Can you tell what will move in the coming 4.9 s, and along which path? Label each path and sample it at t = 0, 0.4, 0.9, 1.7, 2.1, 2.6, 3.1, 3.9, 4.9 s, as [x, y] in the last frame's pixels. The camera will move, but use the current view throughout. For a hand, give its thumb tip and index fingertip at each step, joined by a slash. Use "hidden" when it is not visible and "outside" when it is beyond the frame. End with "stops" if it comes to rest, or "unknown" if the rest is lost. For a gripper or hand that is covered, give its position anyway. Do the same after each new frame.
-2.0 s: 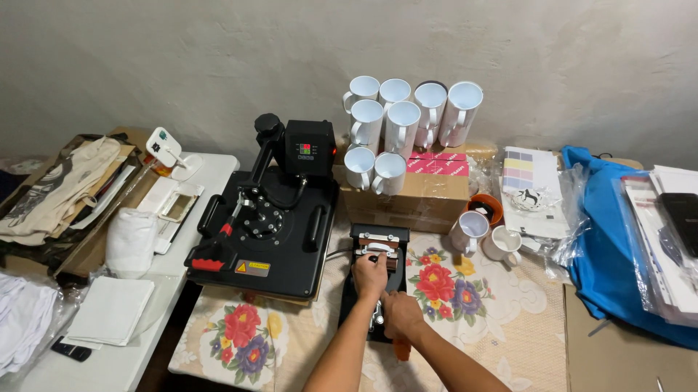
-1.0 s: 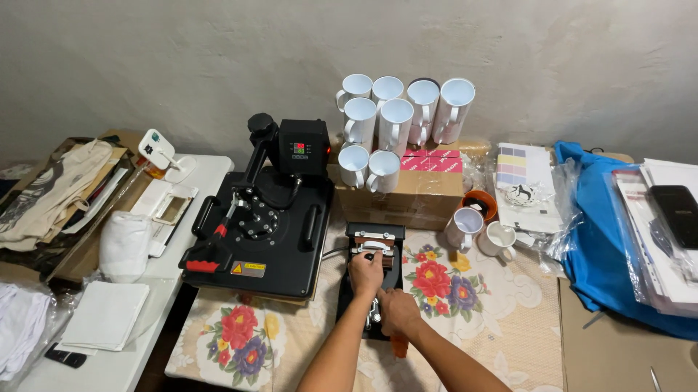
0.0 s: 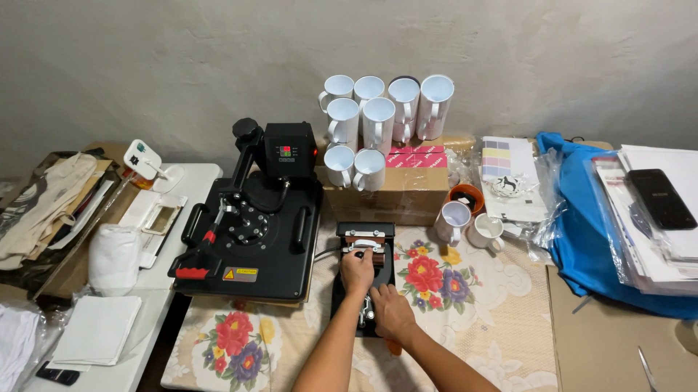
orange mug press lever handle: [393, 329] [387, 314] [386, 304] [391, 326] stops
right hand: [384, 322]/[374, 298] [380, 309]/[375, 284] [380, 321]/[368, 292] [381, 321]/[372, 295] stops

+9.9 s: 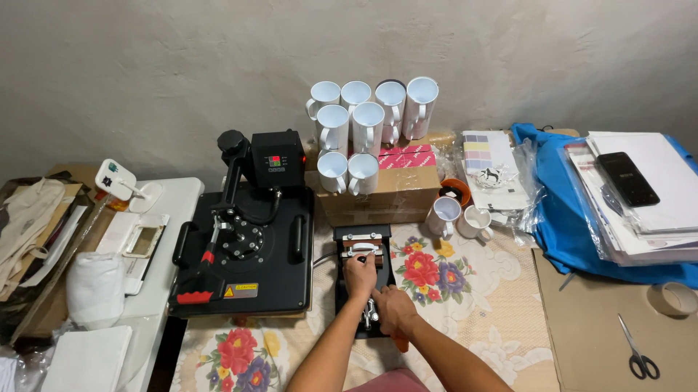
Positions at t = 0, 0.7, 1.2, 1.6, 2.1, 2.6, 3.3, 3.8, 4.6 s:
left hand: [372, 252]/[371, 264] [371, 253]/[369, 266] [372, 253]/[371, 266] [372, 254]/[368, 262] [371, 254]/[368, 272] [375, 255]/[373, 265] [360, 252]/[367, 265] stops

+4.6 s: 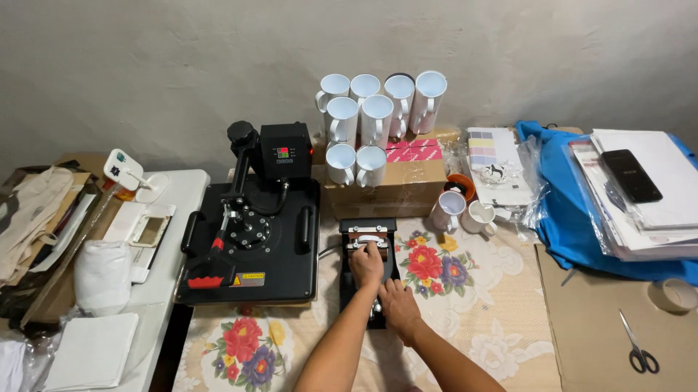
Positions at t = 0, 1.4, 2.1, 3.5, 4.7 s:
left hand: [369, 241]/[375, 254] [377, 245]/[378, 253] [387, 247]/[380, 259] [377, 245]/[377, 256] [380, 245]/[380, 256]

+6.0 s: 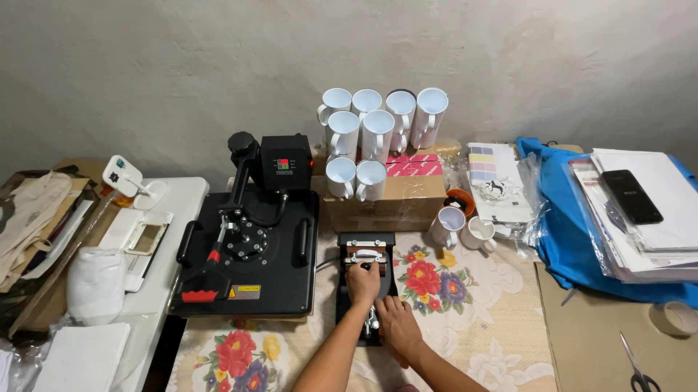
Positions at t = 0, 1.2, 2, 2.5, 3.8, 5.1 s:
right hand: [382, 327]/[377, 301] [386, 332]/[378, 305] [386, 321]/[378, 304] [370, 345]/[375, 298] [390, 341]/[378, 297] [385, 327]/[376, 303]

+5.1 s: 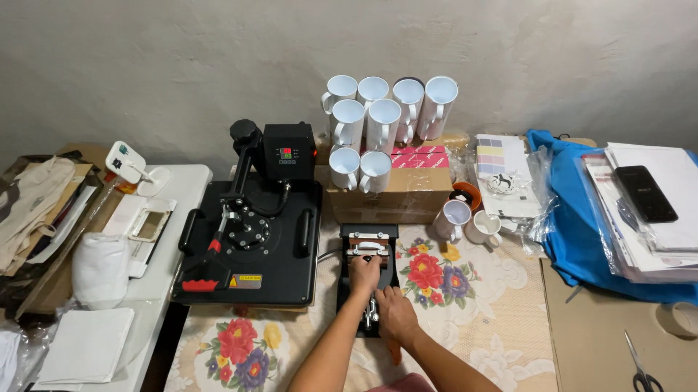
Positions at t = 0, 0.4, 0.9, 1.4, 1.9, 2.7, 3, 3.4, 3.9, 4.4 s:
left hand: [377, 258]/[378, 267] [376, 258]/[376, 267] [378, 255]/[378, 265] [378, 255]/[377, 264] [375, 257]/[375, 270] [380, 257]/[377, 265] [379, 250]/[377, 262] [369, 248]/[374, 269] stops
right hand: [387, 320]/[378, 296] [387, 322]/[377, 295] [379, 332]/[379, 298] [372, 326]/[379, 288] [384, 322]/[378, 300] stops

